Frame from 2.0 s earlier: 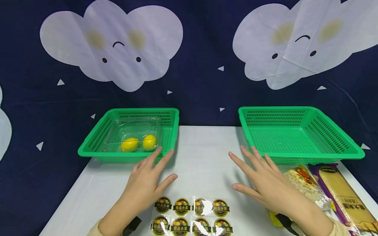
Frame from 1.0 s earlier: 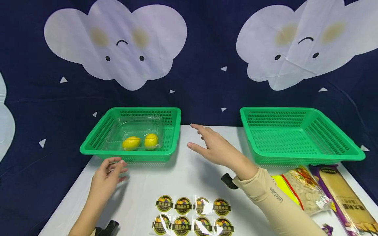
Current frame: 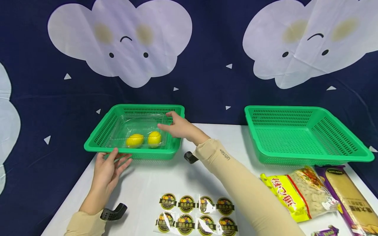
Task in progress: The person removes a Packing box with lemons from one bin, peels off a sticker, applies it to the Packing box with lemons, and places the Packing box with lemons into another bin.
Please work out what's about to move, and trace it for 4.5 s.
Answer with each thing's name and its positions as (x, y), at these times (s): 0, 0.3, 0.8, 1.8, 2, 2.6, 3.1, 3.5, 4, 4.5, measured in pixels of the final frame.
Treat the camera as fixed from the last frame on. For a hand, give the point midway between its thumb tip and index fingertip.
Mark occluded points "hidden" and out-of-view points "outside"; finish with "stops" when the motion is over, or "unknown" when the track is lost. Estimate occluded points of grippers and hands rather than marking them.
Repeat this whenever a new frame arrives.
clear plastic box with two lemons: (139, 132) (139, 132) (139, 132) (137, 132) (134, 131) (134, 129) (134, 126) (135, 121) (151, 115) (169, 112)
right hand: (162, 119) (161, 117) (161, 119) (158, 125) (157, 124) (157, 122) (158, 118) (158, 121) (174, 114) (192, 109)

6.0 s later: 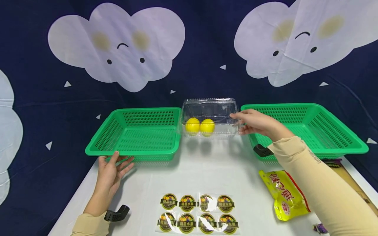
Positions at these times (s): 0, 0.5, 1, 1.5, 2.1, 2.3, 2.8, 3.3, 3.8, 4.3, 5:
clear plastic box with two lemons: (210, 118) (211, 126) (212, 130) (211, 134) stops
left hand: (115, 151) (115, 150) (115, 150) (115, 150) (114, 149) (114, 150) (115, 150) (114, 150) (114, 150) (116, 151) (139, 173)
right hand: (234, 115) (233, 124) (234, 129) (233, 132) (233, 129) (233, 129) (235, 129) (234, 128) (235, 127) (233, 125) (215, 131)

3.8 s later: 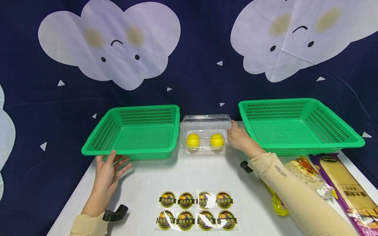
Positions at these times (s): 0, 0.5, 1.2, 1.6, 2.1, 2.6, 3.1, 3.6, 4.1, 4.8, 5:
left hand: (111, 150) (113, 151) (136, 173) (144, 185) (150, 192) (154, 193) (160, 202) stops
right hand: (232, 124) (231, 122) (213, 129) (187, 172) (179, 200) (180, 203) (179, 201) (173, 197) (165, 192) stops

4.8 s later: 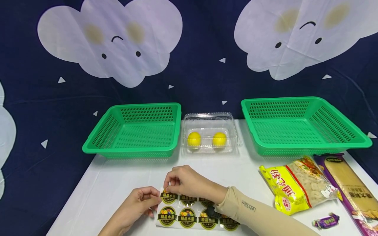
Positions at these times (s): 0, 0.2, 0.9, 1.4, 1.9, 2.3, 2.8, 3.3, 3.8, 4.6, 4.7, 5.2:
round black and gold sticker: (169, 195) (169, 195) (170, 195) (173, 190) (178, 183) (182, 179) (184, 178) (184, 178) (187, 170) (196, 143) (197, 142) (206, 132)
left hand: (162, 200) (162, 200) (162, 200) (161, 200) (158, 190) (170, 181) (179, 179) (180, 179) (181, 169) (189, 144) (191, 143) (199, 135)
right hand: (167, 191) (167, 191) (168, 191) (173, 186) (178, 180) (183, 176) (186, 175) (186, 175) (190, 164) (206, 148) (207, 147) (215, 135)

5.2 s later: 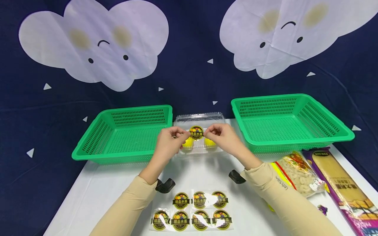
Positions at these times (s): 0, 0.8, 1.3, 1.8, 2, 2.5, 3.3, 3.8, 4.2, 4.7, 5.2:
round black and gold sticker: (197, 133) (201, 122) (200, 124) stops
left hand: (190, 135) (194, 126) (193, 128) (193, 128) (192, 129) (192, 129) (192, 129) (196, 127) (194, 129) (192, 131) (192, 132)
right hand: (206, 136) (211, 124) (209, 126) (209, 127) (210, 127) (209, 127) (210, 127) (204, 125) (206, 129) (207, 132) (208, 133)

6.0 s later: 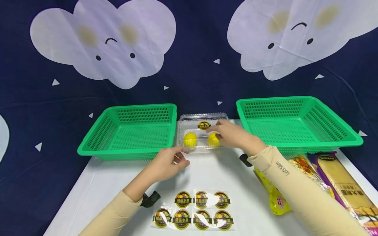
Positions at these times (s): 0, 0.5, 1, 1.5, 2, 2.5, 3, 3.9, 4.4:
clear plastic box with two lemons: (204, 133) (204, 133) (204, 133) (208, 133) (208, 133) (208, 133) (208, 133) (209, 132) (214, 133)
round black and gold sticker: (204, 125) (204, 125) (204, 125) (207, 125) (207, 125) (208, 125) (208, 126) (208, 125) (214, 126)
left hand: (190, 158) (179, 152) (182, 148) (186, 147) (187, 142) (187, 140) (188, 142) stops
right hand: (213, 134) (240, 129) (292, 135) (324, 148) (318, 145) (315, 144) stops

